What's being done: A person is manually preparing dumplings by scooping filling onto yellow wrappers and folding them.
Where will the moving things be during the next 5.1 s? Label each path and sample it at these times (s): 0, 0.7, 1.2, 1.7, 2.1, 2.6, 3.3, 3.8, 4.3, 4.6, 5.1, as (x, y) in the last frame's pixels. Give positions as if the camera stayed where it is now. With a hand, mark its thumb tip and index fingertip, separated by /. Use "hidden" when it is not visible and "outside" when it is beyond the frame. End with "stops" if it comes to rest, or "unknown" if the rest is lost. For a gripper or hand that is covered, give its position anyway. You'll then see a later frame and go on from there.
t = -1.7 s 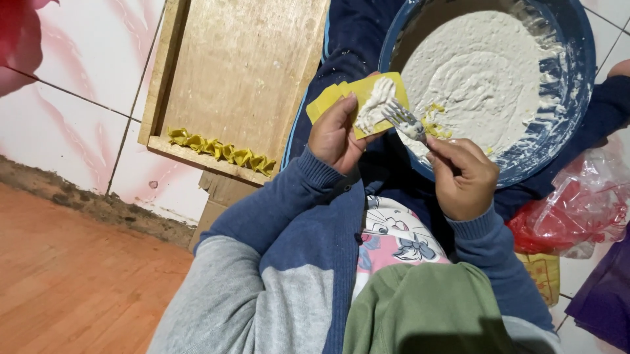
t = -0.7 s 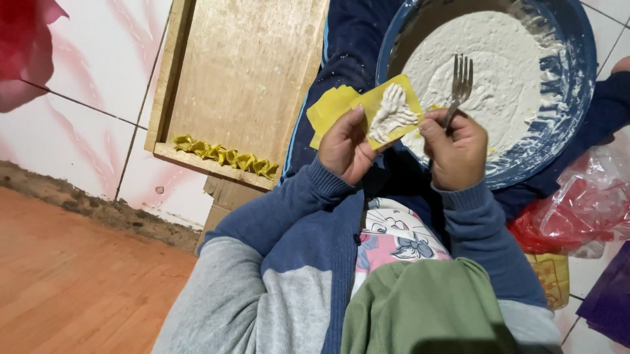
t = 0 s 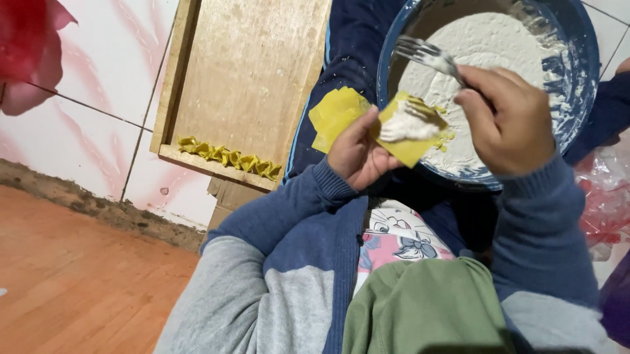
metal fork: (443, 64) (407, 121) (419, 135) (409, 130) (417, 140) (421, 147) (407, 148) (421, 149) (422, 137) (445, 121) (427, 128)
yellow dumpling wrapper: (409, 128) (381, 101) (373, 97) (374, 100) (369, 95) (369, 96) (403, 122) (406, 143) (402, 143) (412, 130) (408, 140)
left hand: (372, 110)/(405, 116) (349, 99)/(374, 93) (341, 98)/(364, 87) (343, 100)/(366, 90) (335, 95)/(360, 84) (336, 95)/(362, 85) (368, 112)/(395, 113) (385, 120)/(410, 127) (383, 112)/(409, 126) (386, 123)/(409, 117) (402, 139)/(409, 122)
right hand: (463, 96)/(455, 76) (432, 146)/(422, 119) (433, 160)/(431, 134) (432, 150)/(423, 126) (433, 163)/(429, 139) (426, 165)/(429, 146) (412, 149)/(415, 147) (426, 133)/(424, 135) (428, 137)/(431, 131) (435, 126)/(440, 125) (422, 136)/(427, 142)

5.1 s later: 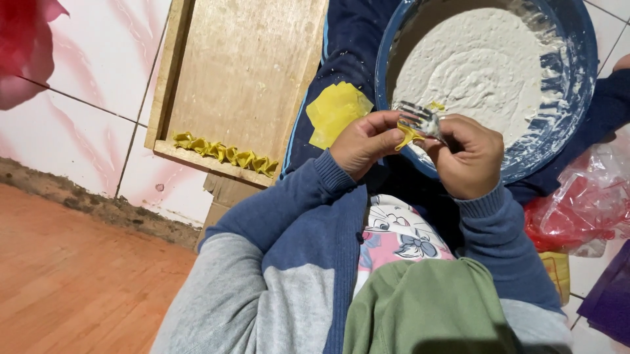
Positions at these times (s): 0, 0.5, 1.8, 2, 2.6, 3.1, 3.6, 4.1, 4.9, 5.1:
metal fork: (427, 123) (411, 138) (462, 108) (452, 108) (427, 119) (413, 125) (453, 110) (461, 105) stops
yellow dumpling wrapper: (408, 135) (400, 144) (411, 137) (413, 139) (412, 135) (403, 139) (337, 116) (162, 107) (157, 115) (168, 124)
left hand: (402, 134)/(408, 116) (399, 146)/(400, 122) (397, 144)/(405, 124) (401, 146)/(406, 124) (403, 147)/(411, 117) (401, 152)/(402, 126) (344, 120)/(342, 103) (169, 106)/(164, 108) (160, 116)/(158, 120) (158, 118)/(157, 120)
right hand: (423, 131)/(428, 138) (415, 142)/(416, 142) (437, 138)/(436, 134) (424, 142)/(429, 132) (409, 140)/(420, 133) (409, 137)/(412, 137) (436, 137)/(436, 123) (446, 129)/(439, 121) (442, 132)/(436, 123) (441, 134)/(437, 123)

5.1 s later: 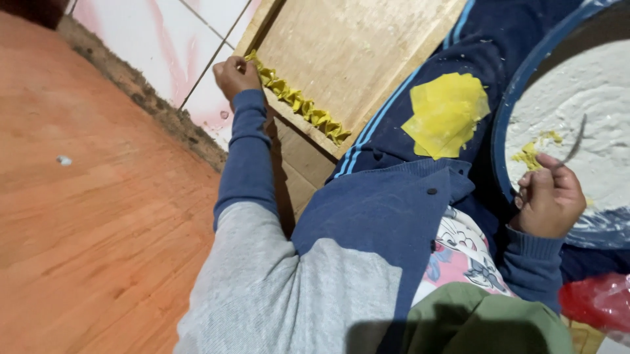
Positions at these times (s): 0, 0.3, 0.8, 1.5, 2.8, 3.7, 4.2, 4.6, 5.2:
metal fork: (576, 146) (575, 143) (562, 169) (534, 187) (515, 175) (526, 177) (528, 159) (522, 164) (543, 162)
yellow dumpling wrapper: hidden (443, 113) (454, 120) (449, 125) (444, 137) (455, 132) (480, 139) (470, 133) (475, 127)
left hand: (246, 62)/(245, 64) (326, 59)/(326, 53) (448, 152)/(448, 148) (454, 104)/(466, 104) (460, 119)/(468, 116) (465, 113)/(485, 114) (478, 110)/(500, 111) (460, 110)/(469, 108) (468, 103)/(486, 105)
right hand: (542, 172)/(542, 158) (548, 171)/(544, 154) (572, 199)/(572, 183) (553, 206)/(546, 193) (527, 192)/(523, 184) (536, 205)/(535, 192) (532, 183)/(541, 173) (530, 187)/(536, 181) (567, 186)/(569, 175)

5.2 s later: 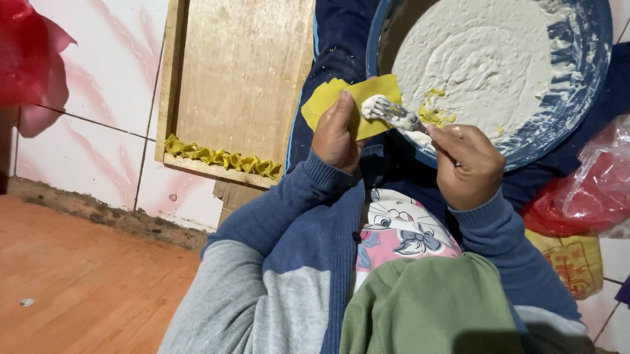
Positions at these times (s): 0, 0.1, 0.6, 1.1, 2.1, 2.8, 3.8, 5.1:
metal fork: (408, 120) (406, 122) (429, 125) (414, 134) (392, 119) (397, 123) (388, 127) (443, 64)
yellow dumpling wrapper: (374, 107) (374, 107) (365, 102) (380, 134) (374, 98) (355, 92) (356, 98) (357, 99)
left hand: (343, 95)/(361, 89) (340, 97)/(358, 91) (332, 87)/(354, 89) (362, 106)/(367, 129) (351, 95)/(365, 87) (327, 86)/(349, 83) (331, 92)/(353, 73) (313, 94)/(352, 85)
right hand: (437, 130)/(429, 122) (438, 132)/(429, 126) (452, 143)/(450, 132) (469, 132)/(447, 126) (408, 142)/(405, 128) (418, 147)/(414, 133) (418, 155)/(410, 137) (467, 92)/(454, 79)

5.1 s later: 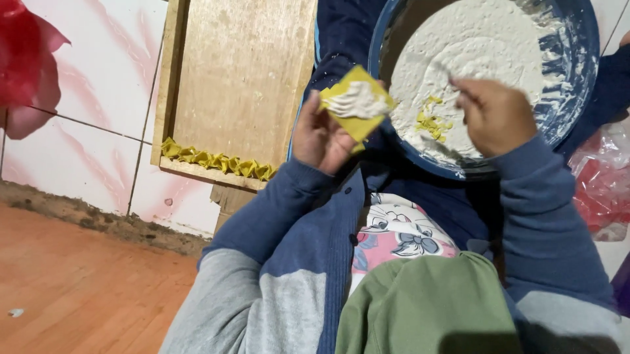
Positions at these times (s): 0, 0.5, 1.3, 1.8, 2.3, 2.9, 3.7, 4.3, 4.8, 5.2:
metal fork: (441, 71) (413, 111) (407, 112) (380, 125) (392, 127) (377, 136) (374, 135) (392, 128) (386, 127) (386, 127)
yellow dumpling wrapper: (357, 103) (338, 102) (350, 99) (353, 99) (345, 97) (341, 100) (338, 101) (355, 111) (357, 117) (363, 120)
left hand: (314, 97)/(352, 89) (289, 95)/(327, 86) (344, 121)/(350, 89) (315, 98)/(343, 83) (304, 98)/(333, 84) (300, 98)/(329, 84) (300, 97)/(325, 83) (311, 103)/(337, 99) (318, 102)/(349, 99) (323, 104)/(356, 104)
right hand: (464, 99)/(451, 86) (439, 118)/(429, 117) (428, 135)/(424, 123) (412, 142)/(403, 133) (421, 145)/(411, 133) (408, 151)/(398, 143) (410, 150)/(397, 142) (437, 138)/(420, 127) (434, 133)/(420, 124) (434, 132)/(418, 123)

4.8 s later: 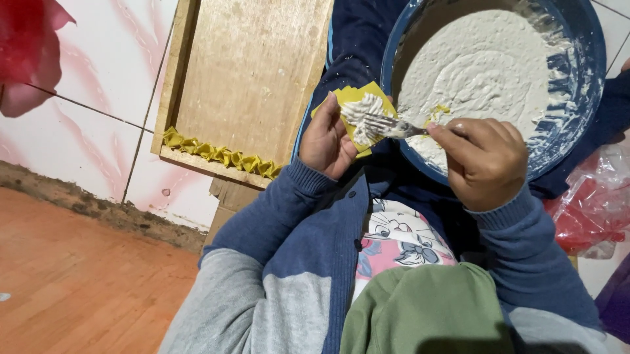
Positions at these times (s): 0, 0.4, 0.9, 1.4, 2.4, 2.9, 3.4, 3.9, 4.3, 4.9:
metal fork: (398, 129) (397, 129) (413, 122) (438, 109) (417, 169) (419, 162) (415, 157) (444, 154) (433, 162) (408, 178)
yellow dumpling wrapper: (367, 116) (373, 120) (381, 130) (380, 125) (390, 139) (388, 150) (384, 149) (389, 134) (390, 144) (383, 149)
left hand: (329, 98)/(360, 98) (333, 101)/(367, 103) (342, 104)/(385, 101) (334, 97)/(374, 107) (371, 113)/(392, 129) (376, 116)/(406, 133) (369, 108)/(405, 125) (372, 134)/(397, 120) (385, 144)/(400, 127) (384, 152)/(393, 133)
right hand: (446, 138)/(432, 128) (446, 137)/(431, 127) (456, 130)/(445, 121) (450, 137)/(445, 128) (401, 139)/(405, 138) (399, 138)/(406, 138) (398, 143)/(403, 136) (403, 139)/(409, 132) (400, 145)/(404, 139) (388, 156)/(390, 146)

